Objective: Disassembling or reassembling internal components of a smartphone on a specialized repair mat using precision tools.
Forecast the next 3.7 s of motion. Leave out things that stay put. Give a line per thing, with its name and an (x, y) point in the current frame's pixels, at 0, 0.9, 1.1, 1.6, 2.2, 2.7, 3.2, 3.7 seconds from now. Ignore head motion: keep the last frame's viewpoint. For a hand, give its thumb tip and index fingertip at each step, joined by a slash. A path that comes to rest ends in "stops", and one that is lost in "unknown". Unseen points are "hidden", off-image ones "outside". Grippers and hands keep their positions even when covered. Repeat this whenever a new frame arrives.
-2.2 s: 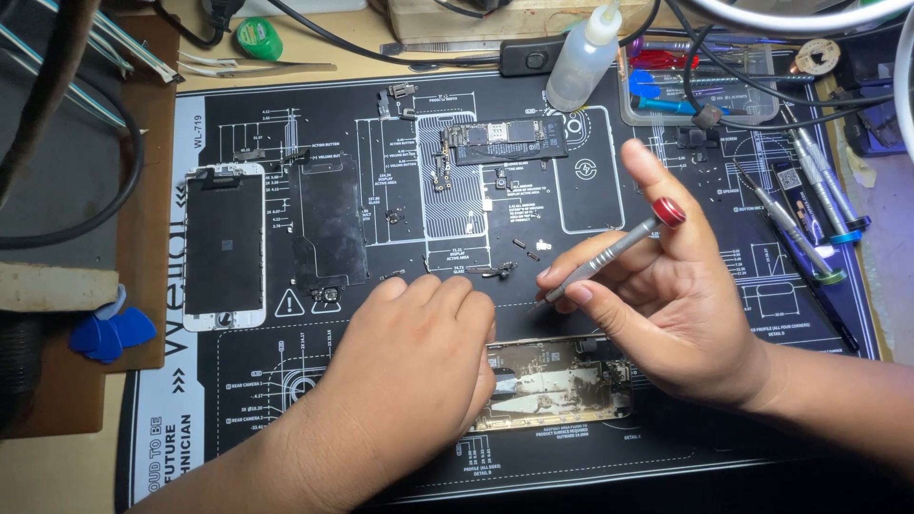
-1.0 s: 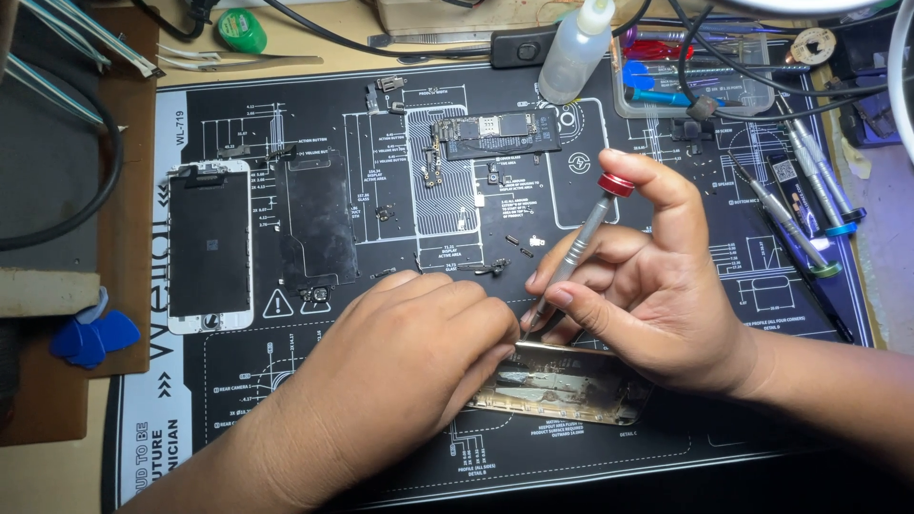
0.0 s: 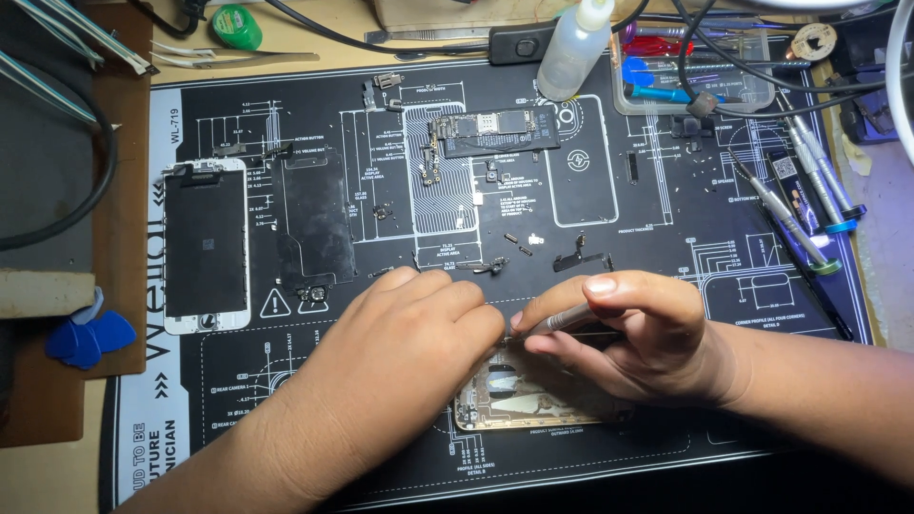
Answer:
silver precision screwdriver with red cap: (568, 317) (575, 303) (598, 298) (757, 242) (805, 212) (788, 217) (803, 216) (834, 218)
left hand: (479, 346)/(471, 348) (479, 340)/(467, 362) (491, 338)/(480, 354) (476, 349)/(470, 357) (506, 361)/(464, 357) (488, 362)/(452, 363) (491, 344)/(476, 363) (533, 217)/(533, 236)
right hand: (536, 345)/(601, 294) (545, 343)/(613, 266) (558, 334)/(649, 266) (660, 255)/(900, 206) (697, 224)/outside (684, 233)/outside (693, 229)/outside (714, 235)/outside

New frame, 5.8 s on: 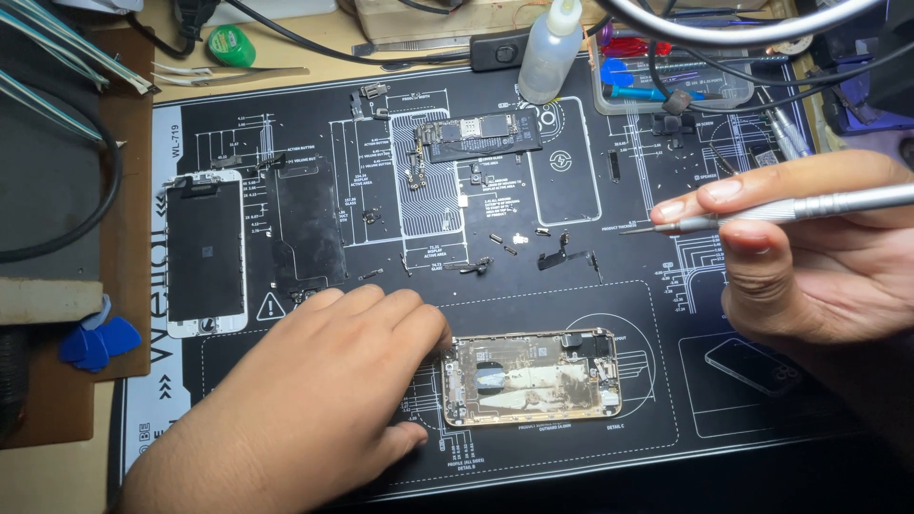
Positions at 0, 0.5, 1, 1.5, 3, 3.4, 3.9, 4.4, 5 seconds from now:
silver precision screwdriver with red cap: (800, 210) (814, 196) (792, 213) (784, 210) (755, 217) (760, 219) (677, 258) (673, 262) (693, 254)
left hand: (418, 439)/(424, 363) (426, 475)/(423, 420) (335, 433)/(338, 433) (356, 296)/(364, 292) (459, 349)/(420, 357) (467, 348)/(433, 351) (474, 337)/(449, 343) (466, 355)/(433, 356) (471, 373)/(438, 359)
right hand: (732, 236)/(686, 209) (767, 202)/(741, 200) (720, 229)/(705, 207) (707, 224)/(691, 205) (699, 244)/(864, 193) (697, 247)/outside (631, 284)/(767, 234) (626, 295)/(761, 243) (656, 277)/(713, 235)

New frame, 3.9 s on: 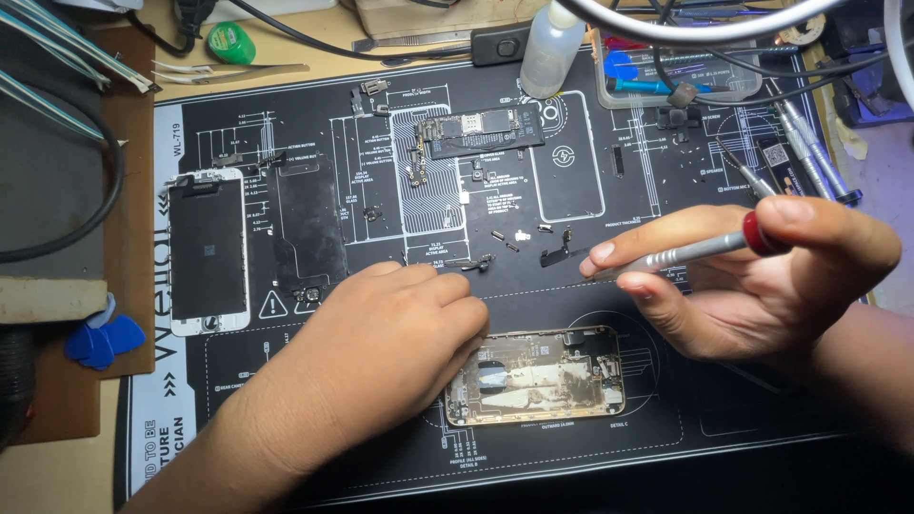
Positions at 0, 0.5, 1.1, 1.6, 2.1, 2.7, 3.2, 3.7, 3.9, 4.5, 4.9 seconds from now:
silver precision screwdriver with red cap: (678, 256) (675, 260) (696, 251) (719, 232) (703, 212) (694, 220) (686, 227) (703, 224) (703, 226) (706, 229) (684, 241)
left hand: (475, 335)/(450, 341) (467, 352)/(433, 354) (472, 371)/(439, 357) (454, 348)/(435, 351) (465, 345)/(439, 353) (464, 344)/(442, 350) (467, 342)/(443, 351) (458, 342)/(445, 350) (461, 342)/(447, 350) (493, 413)/(467, 355) (491, 426)/(468, 365)
right hand: (632, 282)/(771, 231) (627, 293)/(764, 241) (659, 274)/(717, 231) (669, 246)/(833, 210) (660, 229)/(804, 186) (653, 238)/(789, 191) (649, 242)/(783, 200) (657, 244)/(808, 198) (658, 246)/(802, 202) (657, 247)/(807, 207) (647, 263)/(782, 198)

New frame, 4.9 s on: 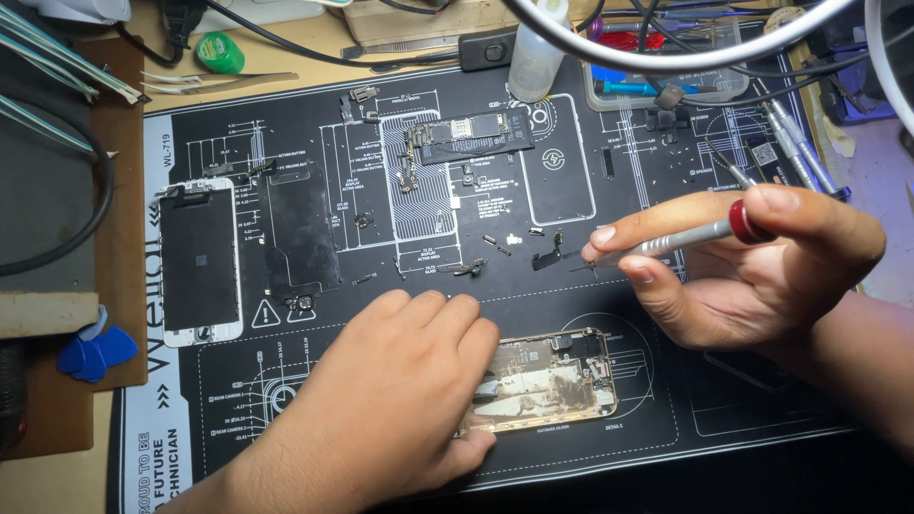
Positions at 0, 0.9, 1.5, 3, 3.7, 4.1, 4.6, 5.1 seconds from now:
silver precision screwdriver with red cap: (671, 243) (573, 337) (588, 346) (617, 259) (605, 263) (579, 319) (561, 327) (560, 318)
left hand: (487, 429)/(462, 369) (511, 423)/(475, 359) (531, 423)/(459, 382) (511, 455)/(495, 343) (503, 435)/(466, 383) (516, 439)/(459, 404) stops
right hand: (636, 264)/(765, 199) (572, 352)/(587, 334) (605, 362)/(595, 347) (625, 283)/(643, 257) (629, 284)/(616, 256) (568, 339)/(554, 325) (544, 341)/(536, 319) (547, 336)/(557, 327)

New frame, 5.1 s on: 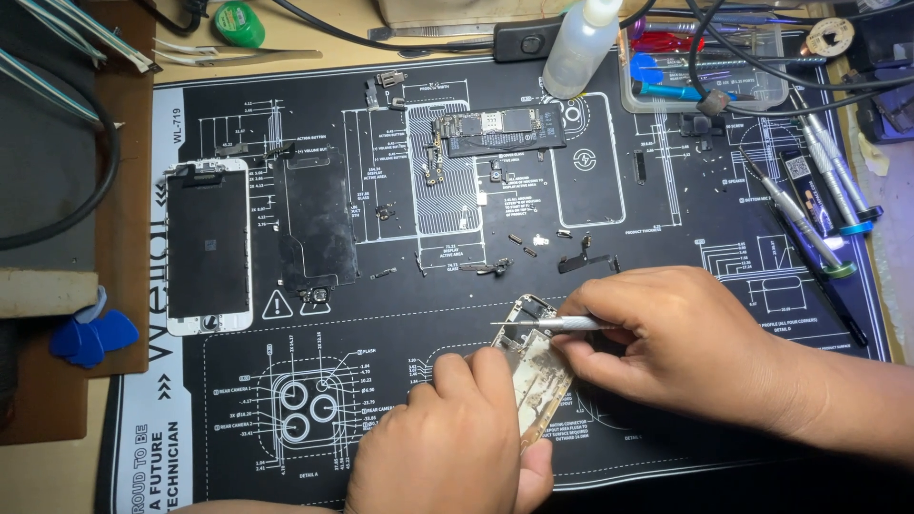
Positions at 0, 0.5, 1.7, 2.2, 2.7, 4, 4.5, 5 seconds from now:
silver precision screwdriver with red cap: (583, 324) (579, 323) (576, 332) (579, 325) (575, 324) (775, 165) (795, 156) (731, 184)
right hand: (567, 342)/(579, 334) (574, 337)/(539, 320) (559, 347)/(550, 331) (562, 342)/(552, 328) (567, 338)/(565, 325) (760, 177)/(783, 184) (760, 176)/(768, 189) (750, 184)/(709, 212)

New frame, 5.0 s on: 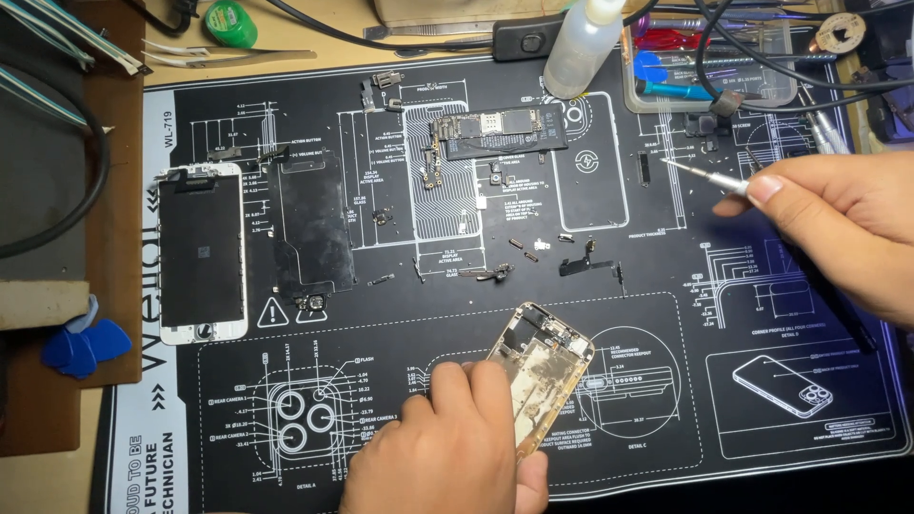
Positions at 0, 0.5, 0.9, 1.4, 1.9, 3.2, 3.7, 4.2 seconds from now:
silver precision screwdriver with red cap: (737, 186) (578, 362) (521, 380) (533, 369) hidden (524, 360) stops
gold phone rear housing: (531, 388) (520, 392) (515, 402) (518, 402) (514, 399) (505, 398) stops
left hand: (521, 457)/(468, 413) (505, 439)/(453, 410) (470, 382)/(443, 397) (472, 380)/(451, 385) (519, 348)/(469, 356) (487, 327)/(480, 342) stops
right hand: (757, 185)/(714, 213) (591, 393)/(568, 362) (584, 436)/(544, 369) (587, 425)/(551, 356) (588, 423)/(547, 352) (581, 414)/(540, 351) (583, 416)/(542, 350) (592, 401)/(538, 349)

